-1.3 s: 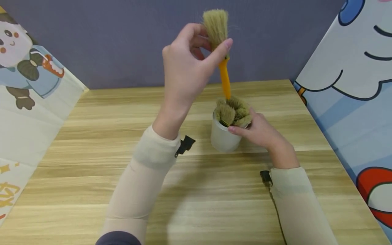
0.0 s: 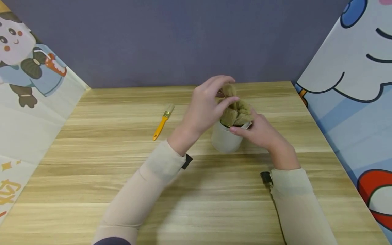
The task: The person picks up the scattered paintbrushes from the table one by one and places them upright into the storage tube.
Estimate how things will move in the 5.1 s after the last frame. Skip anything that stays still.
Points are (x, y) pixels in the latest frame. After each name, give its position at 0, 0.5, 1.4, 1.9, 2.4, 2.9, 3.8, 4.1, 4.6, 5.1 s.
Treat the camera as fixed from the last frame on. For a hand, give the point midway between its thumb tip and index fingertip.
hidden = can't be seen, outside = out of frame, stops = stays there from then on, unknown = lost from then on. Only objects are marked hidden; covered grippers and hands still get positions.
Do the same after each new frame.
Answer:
narrow paintbrush with orange handle: (164, 121) (164, 121) (164, 121) (164, 121) (163, 123) (167, 121) hidden hidden (181, 92) (233, 72)
left hand: (240, 90) (243, 101) (190, 96) (170, 110) (168, 114) (171, 113) (172, 114) (174, 116) (186, 80) (239, 56)

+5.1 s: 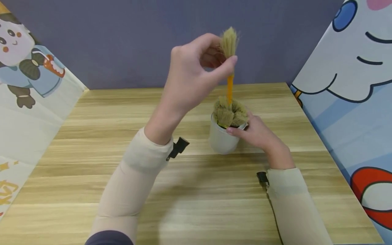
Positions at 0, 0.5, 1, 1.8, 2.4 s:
narrow paintbrush with orange handle: (230, 69) (238, 89) (239, 94) (227, 99) hidden
left hand: (236, 57) (245, 79) (248, 81) (235, 96) (230, 106)

